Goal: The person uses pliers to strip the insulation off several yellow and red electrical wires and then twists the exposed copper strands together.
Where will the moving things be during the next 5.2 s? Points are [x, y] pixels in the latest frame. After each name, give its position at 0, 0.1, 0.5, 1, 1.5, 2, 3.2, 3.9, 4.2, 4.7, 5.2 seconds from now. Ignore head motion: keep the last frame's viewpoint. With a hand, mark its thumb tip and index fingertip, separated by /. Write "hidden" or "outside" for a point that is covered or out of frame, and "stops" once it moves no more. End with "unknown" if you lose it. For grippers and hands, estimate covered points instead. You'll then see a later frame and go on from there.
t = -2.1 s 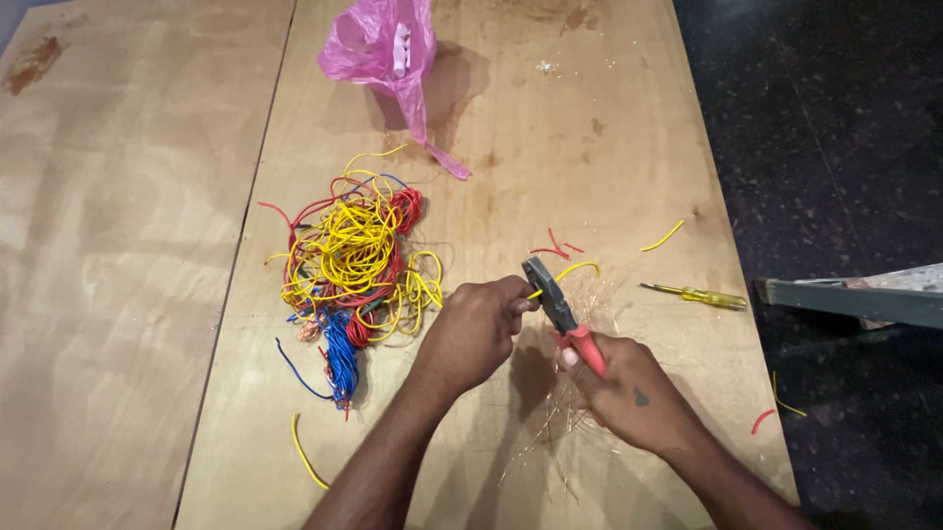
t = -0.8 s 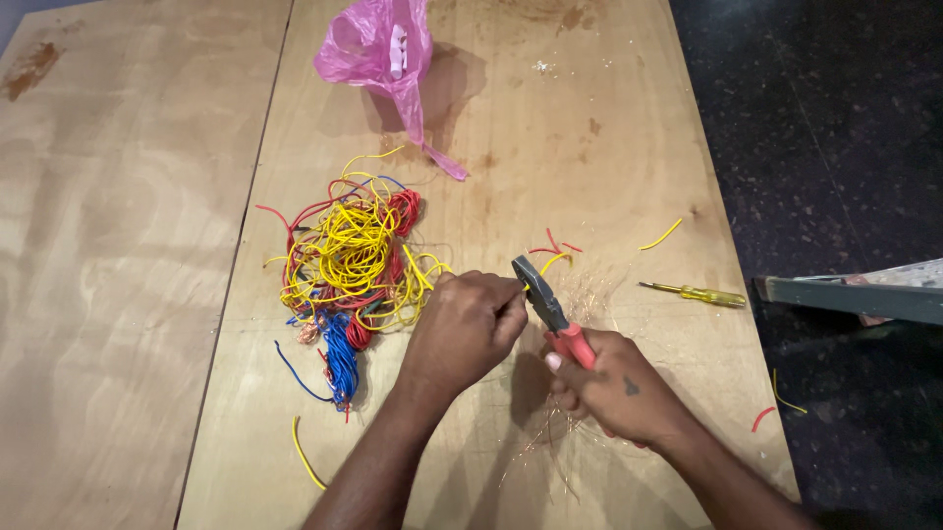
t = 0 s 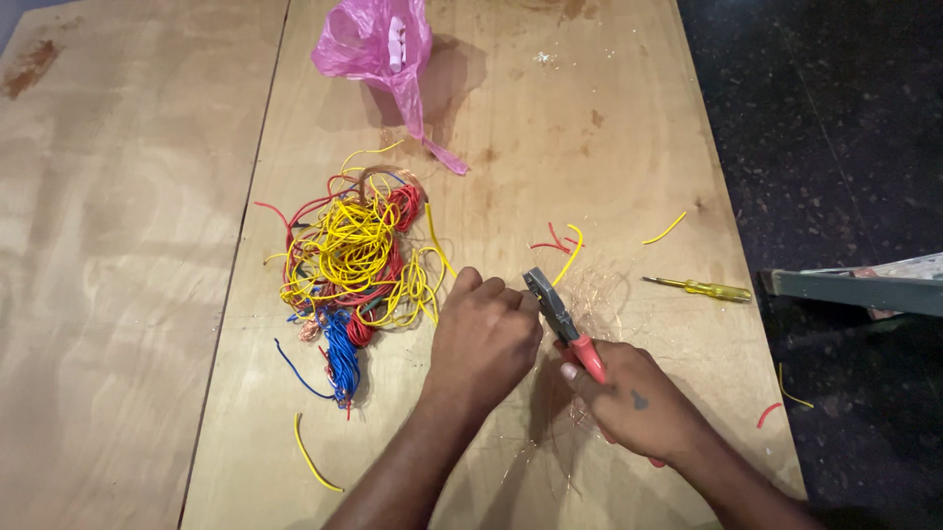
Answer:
red-handled pliers: [572, 333] [574, 335] [573, 333] [594, 323] [582, 331] [583, 336] [603, 330] [595, 335] [590, 334] [596, 334] [600, 339]
yellow wire with stripped copper ends: [501, 294] [501, 296] [504, 298] [505, 299] [517, 308] [525, 302] [535, 292] [524, 301] stops
left hand: [530, 319]/[523, 325] [529, 322]/[524, 325] [511, 317]/[520, 306] [548, 296]/[545, 298] [537, 304]/[528, 326] [549, 298]/[534, 319] [578, 327]/[539, 217] [587, 330]/[540, 257] [585, 322]/[548, 277] [572, 322]/[556, 334] [562, 322]/[563, 341]
right hand: [571, 379]/[565, 376] [563, 368]/[562, 362] [568, 363]/[584, 356] [601, 360]/[581, 338] [567, 371]/[568, 369] [565, 367]/[554, 368] [587, 352]/[607, 330] [583, 370]/[576, 356] [579, 371]/[577, 364] [592, 369]/[591, 354] [612, 376]/[598, 345]

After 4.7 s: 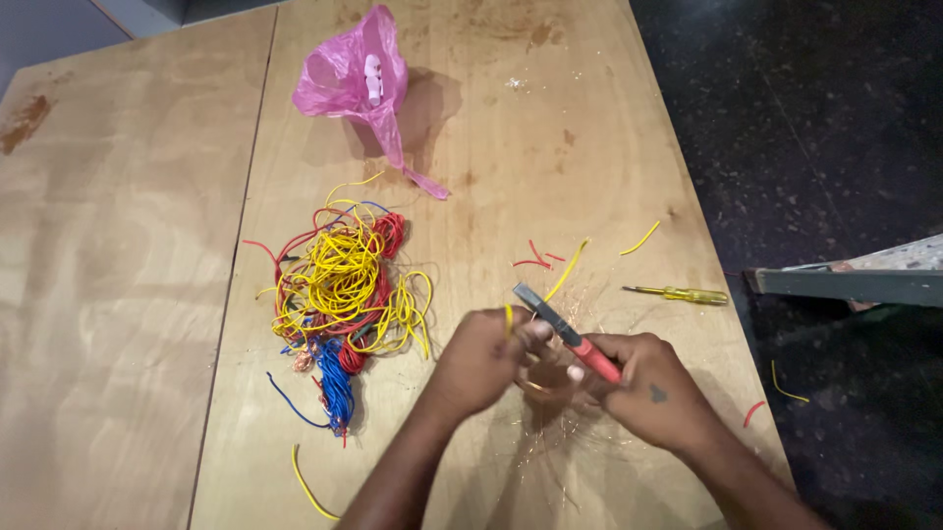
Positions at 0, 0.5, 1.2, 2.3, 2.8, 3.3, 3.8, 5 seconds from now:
red-handled pliers: [575, 342] [578, 346] [593, 334] [574, 341] [578, 348] [565, 356] [609, 380] [562, 369]
yellow wire with stripped copper ends: [510, 317] [508, 318] [527, 320] [511, 318] [516, 329] [510, 324] [555, 346] [518, 288]
left hand: [548, 332]/[536, 345] [540, 333]/[543, 351] [576, 348]/[542, 346] [574, 345]/[524, 348] [577, 352]/[537, 348] [553, 361]/[512, 364] [579, 337]/[571, 380] [508, 263]/[539, 268]
right hand: [573, 377]/[572, 361] [591, 381]/[576, 352] [610, 370]/[601, 352] [579, 375]/[567, 367] [564, 377]/[559, 356] [557, 385]/[561, 381] [563, 394]/[565, 396] [534, 390]/[519, 410]

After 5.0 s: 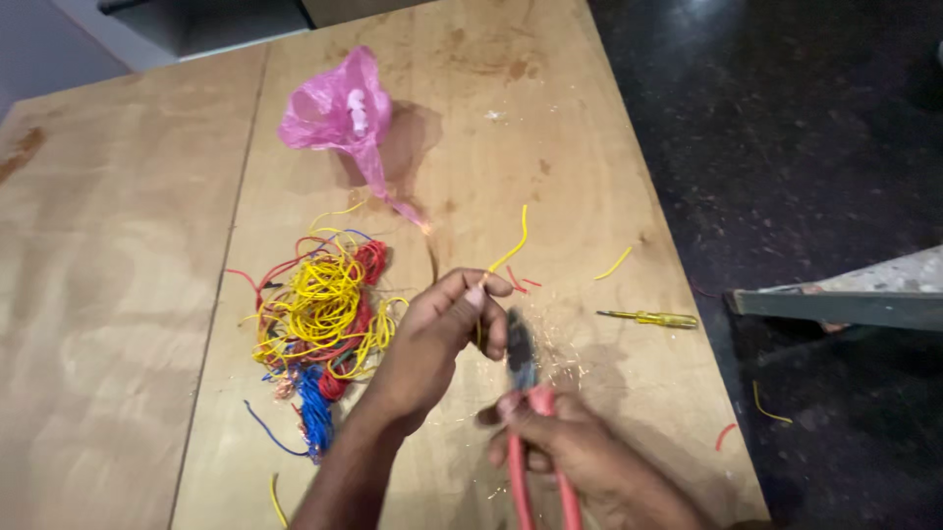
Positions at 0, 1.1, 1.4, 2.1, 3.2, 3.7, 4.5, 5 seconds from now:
red-handled pliers: [528, 390] [538, 375] [547, 365] [546, 375] [551, 365] [551, 359] [542, 371] [548, 368]
yellow wire with stripped copper ends: [479, 312] [482, 335] [480, 335] [484, 345] [509, 412] [503, 351] [500, 340] [506, 335]
left hand: [468, 288]/[500, 292] [496, 339]/[514, 359] [504, 343]/[514, 361] [523, 367]/[492, 380] [513, 350]/[531, 362] [543, 364]/[490, 375] [520, 356]/[483, 374] [527, 350]/[487, 370]
right hand: [500, 412]/[487, 431] [515, 391]/[528, 423] [532, 374]/[547, 378] [524, 398]/[532, 416] [543, 383]/[541, 367] [558, 387]/[551, 382] [515, 392]/[527, 398] [522, 385]/[526, 384]

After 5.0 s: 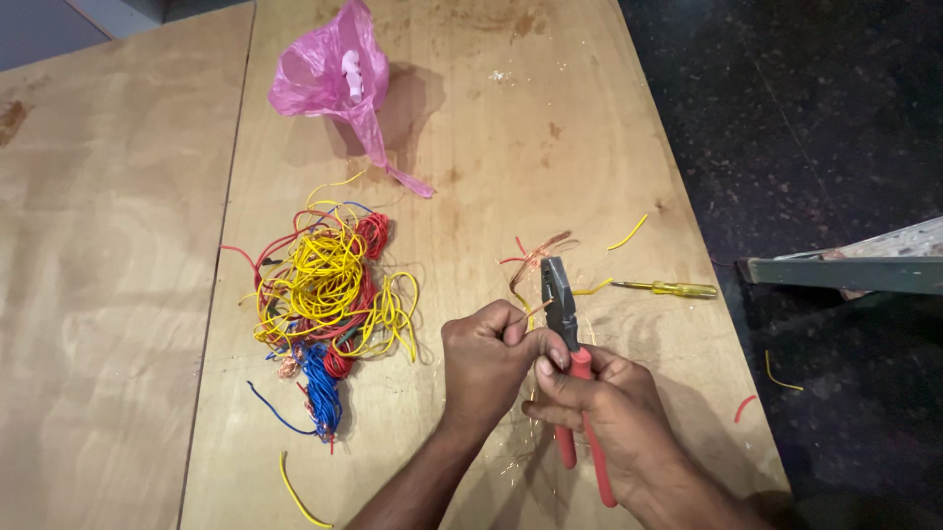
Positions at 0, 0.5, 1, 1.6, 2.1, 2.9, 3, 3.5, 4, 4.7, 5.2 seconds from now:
red-handled pliers: [570, 349] [575, 346] [564, 352] [576, 339] [570, 348] [572, 352] [568, 354] [580, 333] [579, 344] [681, 306] [658, 342]
yellow wire with stripped copper ends: [526, 315] [523, 353] [434, 400] [475, 331] [477, 344] [464, 334] [462, 331] [467, 333] [482, 350] [448, 314] [416, 310]
left hand: [548, 331]/[507, 352] [542, 347]/[546, 378] [489, 317]/[495, 293] [573, 372]/[548, 331] [543, 335]/[517, 353] [548, 343]/[511, 353] [541, 330]/[532, 334] [576, 362]/[519, 351] [548, 342]/[514, 362] [476, 275]/[492, 270] [448, 269]/[450, 250]
right hand: [544, 367]/[546, 365] [547, 356]/[560, 384] [541, 366]/[540, 386] [571, 373]/[564, 370] [546, 365]/[565, 388] [556, 363]/[550, 372] [557, 376]/[564, 380] [585, 373]/[569, 365] [556, 369]/[555, 367] [669, 329]/[685, 314] [644, 382]/[676, 344]

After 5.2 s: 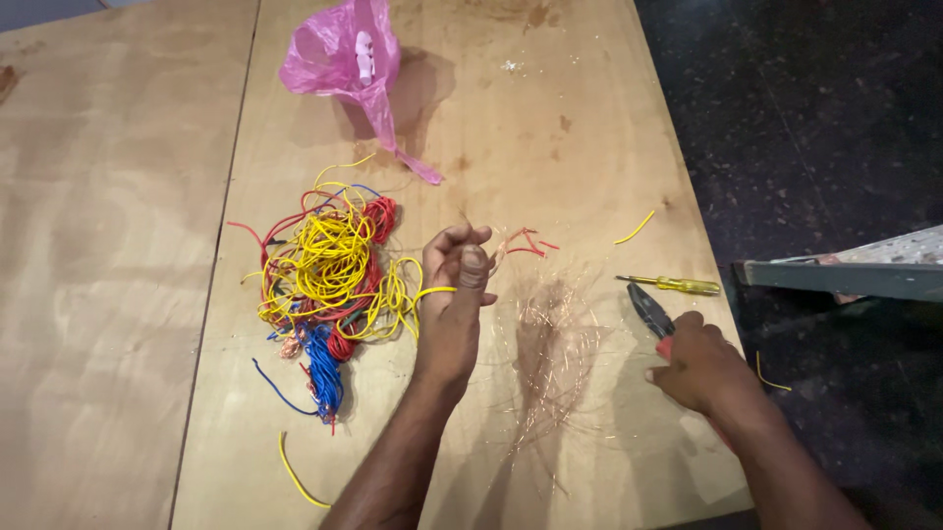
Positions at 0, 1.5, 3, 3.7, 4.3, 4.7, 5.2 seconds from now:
yellow wire with stripped copper ends: [435, 291] [705, 351] [542, 353] [520, 282] [459, 305] [511, 343] [561, 357]
right hand: [649, 375]/[683, 339] [755, 217]/[750, 221] [605, 304]/[595, 295] [616, 301]/[612, 295] [741, 272]/[741, 264] [596, 302]/[584, 276] [585, 322]/[539, 325]

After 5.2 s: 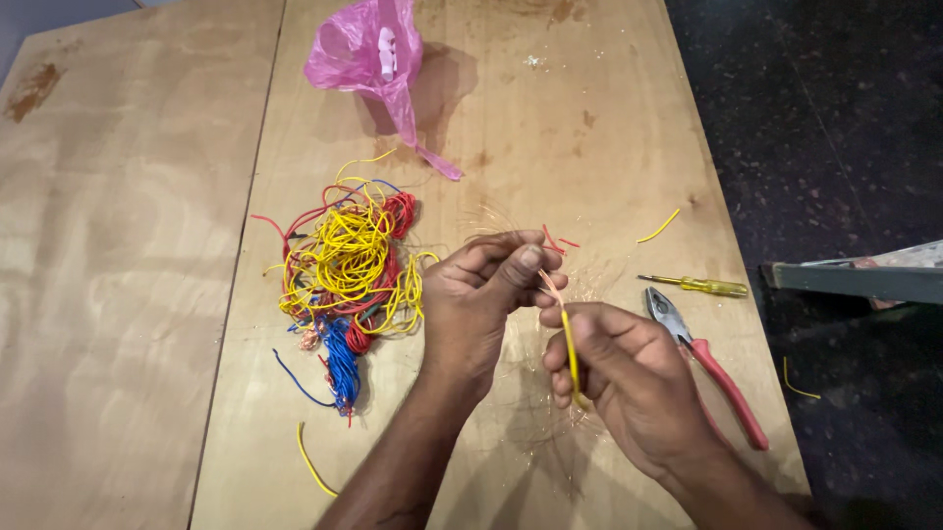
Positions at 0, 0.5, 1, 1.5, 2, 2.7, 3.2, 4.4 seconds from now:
red-handled pliers: [690, 343] [690, 343] hidden hidden hidden [685, 345] [668, 310] [749, 225]
yellow wire with stripped copper ends: [570, 353] [575, 367] [579, 373] [591, 366] [557, 367] [529, 339] [531, 337] [518, 330]
left hand: [530, 252]/[540, 236] [563, 289]/[589, 305] [596, 328]/[614, 340] [600, 334]/[625, 329] [577, 330]/[582, 329] [540, 302]/[538, 303] [541, 303]/[547, 297] [528, 287]/[533, 288]
right hand: [595, 318]/[549, 320] [593, 319]/[568, 333] [612, 295]/[600, 283] [646, 274]/[627, 276] [665, 261]/[647, 260] [667, 372]/[709, 343] [654, 322]/[648, 325] [704, 266]/[736, 195]

